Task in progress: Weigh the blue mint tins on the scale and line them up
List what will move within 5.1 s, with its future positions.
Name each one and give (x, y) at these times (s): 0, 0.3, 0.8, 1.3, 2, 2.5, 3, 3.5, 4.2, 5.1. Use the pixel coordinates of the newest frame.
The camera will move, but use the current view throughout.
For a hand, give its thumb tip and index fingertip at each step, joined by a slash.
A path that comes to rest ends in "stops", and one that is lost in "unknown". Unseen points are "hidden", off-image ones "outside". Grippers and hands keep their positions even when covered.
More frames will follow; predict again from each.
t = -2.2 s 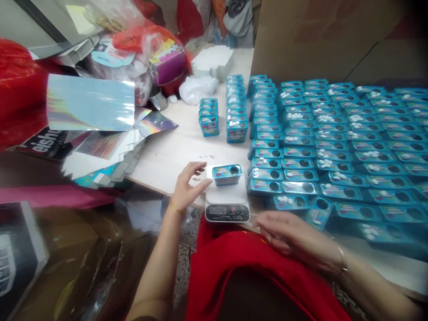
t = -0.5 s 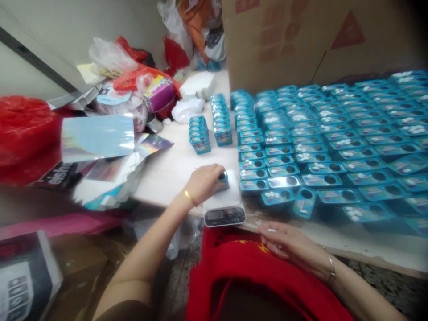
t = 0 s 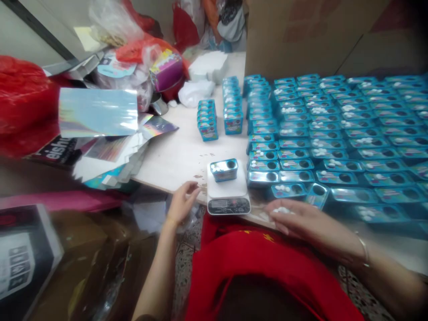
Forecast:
handful of white mints: (282, 210) (257, 165) (230, 159) hidden hidden hidden hidden hidden (263, 160) hidden
left hand: (199, 189)/(198, 185) (198, 189)/(198, 185) (198, 189)/(200, 186) (199, 187)/(200, 184) (211, 176)/(210, 166) (214, 173)/(213, 164) (226, 168)/(224, 169) (214, 160)/(216, 159) (226, 176)/(215, 158) (219, 176)/(214, 162)
right hand: (271, 211)/(267, 215) (246, 171)/(245, 173) (228, 162)/(224, 162) (235, 151)/(231, 151) (245, 164)/(244, 168) (224, 164)/(222, 164) (242, 159)/(241, 160) (230, 157)/(224, 157) (256, 157)/(252, 153) (230, 151)/(224, 149)

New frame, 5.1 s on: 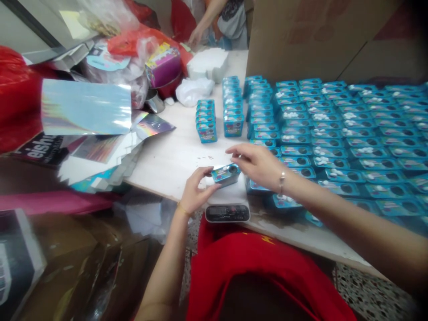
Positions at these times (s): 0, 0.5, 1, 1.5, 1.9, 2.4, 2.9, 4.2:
blue mint tin: (226, 175) (227, 175) (232, 175) (229, 176) (229, 179) (229, 179) (220, 166) (212, 135)
blue mint tin: (233, 128) (233, 128) (233, 128) (233, 128) (233, 128) (233, 128) (233, 128) (244, 165)
handful of white mints: hidden hidden (266, 231) (267, 233) (266, 235) (265, 238) (263, 239) (329, 260)
left hand: (220, 185)/(215, 169) (216, 183)/(214, 171) (232, 171)/(229, 172) (231, 187)/(226, 168) (219, 179)/(213, 158) (219, 182)/(215, 166) (223, 169)/(222, 157) (247, 169)/(242, 171)
right hand: (233, 159)/(226, 157) (283, 207)/(277, 203) (260, 212)/(252, 220) (261, 217)/(256, 220) (259, 219)/(254, 223) (256, 220)/(251, 224) (255, 218)/(248, 228) (329, 253)/(318, 255)

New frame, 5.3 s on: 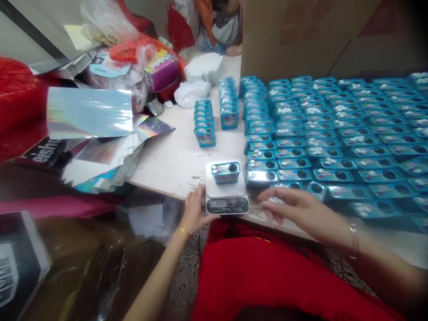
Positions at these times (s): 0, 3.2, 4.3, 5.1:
handful of white mints: (274, 202) hidden (258, 149) hidden
left hand: (219, 216)/(200, 185) (206, 180)/(208, 177) (199, 179)/(202, 177) (222, 178)/(215, 156)

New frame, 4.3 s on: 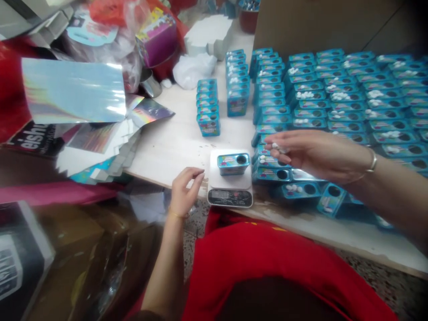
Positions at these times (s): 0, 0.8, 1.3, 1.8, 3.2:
blue mint tin: (233, 164) (233, 164) (210, 130) (204, 128) (204, 128)
blue mint tin: (237, 105) (237, 105) (237, 105) (236, 99) (230, 162)
handful of white mints: (276, 147) hidden hidden (319, 178) (269, 158)
left hand: (203, 176)/(206, 174) (229, 177)/(221, 151) (208, 135)/(205, 123) (242, 100)/(244, 94) (197, 177)/(197, 175)
right hand: (272, 142)/(269, 142) (252, 150)/(249, 151) (298, 159)/(283, 159) (315, 157)/(296, 159) (252, 162)/(253, 165)

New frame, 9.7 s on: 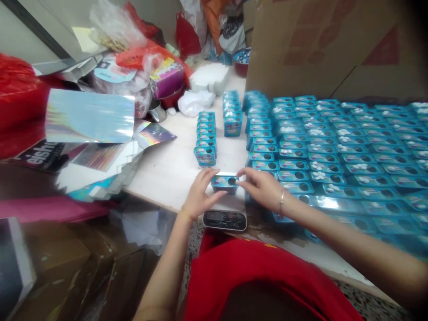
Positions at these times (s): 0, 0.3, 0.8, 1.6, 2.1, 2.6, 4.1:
blue mint tin: (225, 183) (224, 182) (204, 159) (208, 153) (205, 140) stops
blue mint tin: (233, 128) (233, 128) (233, 128) (233, 128) (233, 128) (233, 126) (226, 184)
left hand: (225, 192)/(221, 172) (226, 190)/(226, 174) (204, 165)/(203, 154) (204, 160)/(208, 143) (226, 136)/(226, 120) (235, 131)/(234, 132) (214, 229)/(202, 198)
right hand: (240, 182)/(237, 180) (228, 180)/(227, 176) (260, 184)/(255, 182) (276, 197)/(261, 205) unknown

